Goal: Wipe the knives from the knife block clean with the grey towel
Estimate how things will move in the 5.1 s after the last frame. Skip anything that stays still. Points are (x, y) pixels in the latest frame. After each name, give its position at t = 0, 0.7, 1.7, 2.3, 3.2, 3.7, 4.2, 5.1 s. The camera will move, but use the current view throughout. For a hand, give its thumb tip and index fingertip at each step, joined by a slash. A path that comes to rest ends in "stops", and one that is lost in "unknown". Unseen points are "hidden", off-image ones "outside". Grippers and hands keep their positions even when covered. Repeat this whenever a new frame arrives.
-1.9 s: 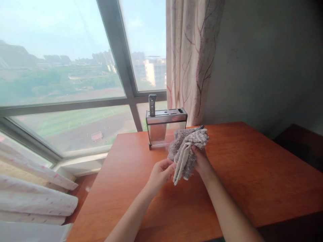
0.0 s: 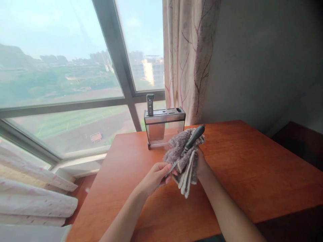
grey towel: (186, 159) (185, 148) (184, 147) (182, 156) (189, 146) (193, 141) (195, 144) (191, 142)
slim black-handled knife: (181, 155) (173, 153) (172, 153) (175, 149) (176, 150) (180, 156) (184, 163) hidden
left hand: (171, 164)/(176, 176) (167, 161)/(170, 172) (170, 160)/(173, 168) (169, 161)/(168, 172) (170, 161)/(172, 170) (173, 166)/(174, 170) (182, 170)/(178, 181) (178, 167)/(176, 175)
right hand: (191, 144)/(181, 151) (180, 152)/(187, 142) (181, 149)/(187, 141) (186, 144)/(181, 148) unknown

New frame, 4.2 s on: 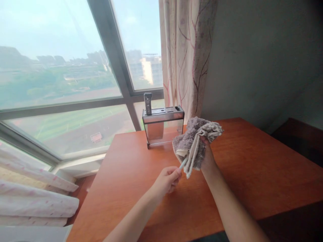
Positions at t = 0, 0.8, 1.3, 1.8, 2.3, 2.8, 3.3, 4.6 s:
grey towel: (195, 143) (190, 141) (194, 141) (195, 140) (199, 140) (198, 138) (200, 138) (177, 159)
slim black-handled knife: (184, 162) hidden hidden hidden (183, 159) (180, 159) (182, 153) (162, 137)
left hand: (181, 169)/(177, 180) (177, 166)/(176, 174) (177, 165)/(176, 171) (174, 164)/(176, 167) (176, 166)/(180, 175) (177, 165)/(178, 172) (173, 163)/(175, 169) (159, 156)/(162, 158)
right hand: (202, 136)/(193, 136) (190, 138)/(193, 133) (200, 134)/(197, 131) (206, 132)/(198, 129) (212, 134)/(201, 130) (209, 131)/(201, 129) (214, 131)/(205, 129) (182, 143)/(176, 147)

